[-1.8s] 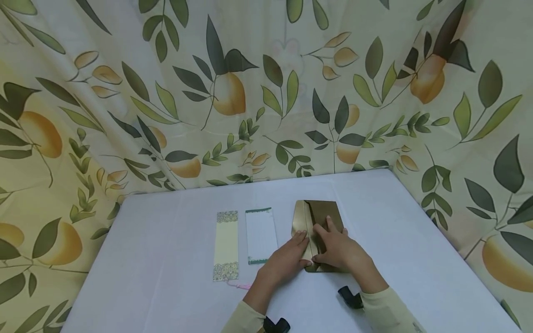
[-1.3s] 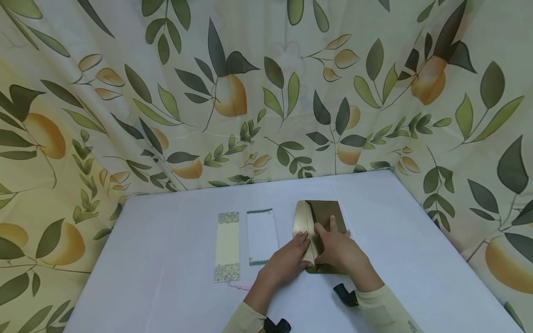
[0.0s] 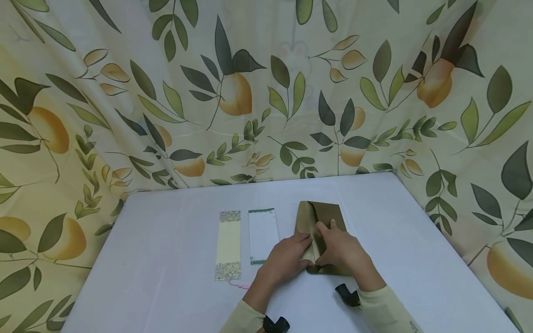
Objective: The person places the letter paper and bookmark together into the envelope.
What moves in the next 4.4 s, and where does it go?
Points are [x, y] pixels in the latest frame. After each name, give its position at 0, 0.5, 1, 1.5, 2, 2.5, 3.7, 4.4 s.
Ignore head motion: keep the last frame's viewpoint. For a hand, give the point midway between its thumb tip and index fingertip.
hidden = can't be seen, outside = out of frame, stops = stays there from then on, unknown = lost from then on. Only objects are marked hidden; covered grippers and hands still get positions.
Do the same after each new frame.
left hand: [321, 249] [316, 244] [307, 239] [291, 234] [271, 223] [264, 224] [275, 227] [275, 230]

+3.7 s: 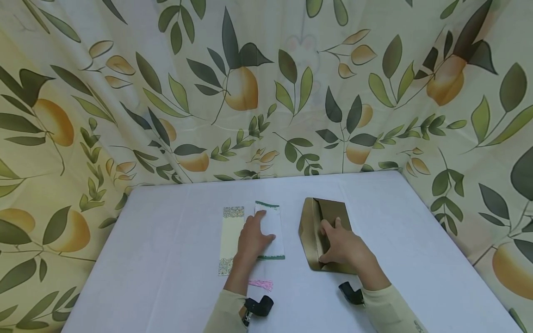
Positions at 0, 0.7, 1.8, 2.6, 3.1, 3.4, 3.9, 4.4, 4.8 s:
white letter paper with green borders: [269, 231] [270, 232] [285, 226] [296, 228] [300, 229] [302, 229] [305, 231] [307, 233] [310, 235]
left hand: [279, 223] [278, 227] [290, 221] [301, 226] [305, 229] [306, 228] [309, 229] stops

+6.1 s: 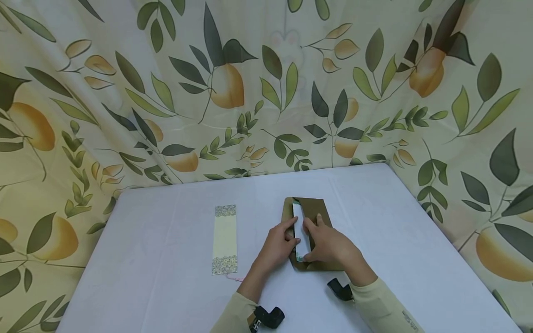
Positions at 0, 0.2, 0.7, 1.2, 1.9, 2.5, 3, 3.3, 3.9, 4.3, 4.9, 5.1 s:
left hand: [307, 228] [308, 230] [312, 230] [315, 234] [315, 232] [301, 230] [282, 226] [270, 222] [242, 219] [230, 222] [235, 227] [238, 229]

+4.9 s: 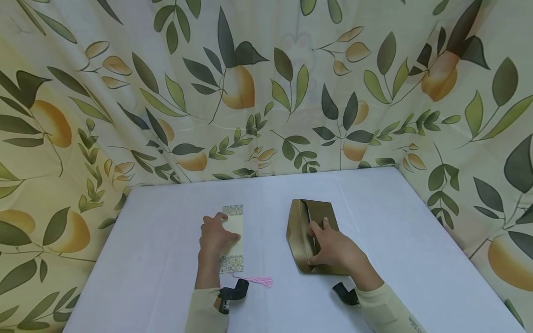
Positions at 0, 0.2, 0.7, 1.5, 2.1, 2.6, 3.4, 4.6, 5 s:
cream bookmark with pink tassel: [232, 238] [234, 237] [233, 238] [235, 232] [240, 225] [248, 224] [271, 227] [283, 232] [286, 232]
left hand: [242, 227] [245, 229] [245, 231] [244, 224] [249, 218] [257, 217] [281, 220] [292, 225] [293, 223]

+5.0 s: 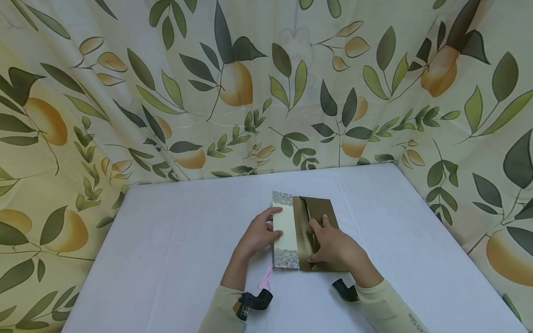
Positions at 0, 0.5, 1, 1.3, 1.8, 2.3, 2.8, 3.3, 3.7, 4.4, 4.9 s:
cream bookmark with pink tassel: [285, 230] [289, 230] [293, 231] [294, 232] [295, 232] [298, 233] [300, 233] [303, 233] [305, 234] stops
left hand: [292, 221] [295, 222] [297, 224] [299, 224] [300, 225] [303, 226] [301, 222] [309, 226] [309, 227] [311, 228] [317, 238]

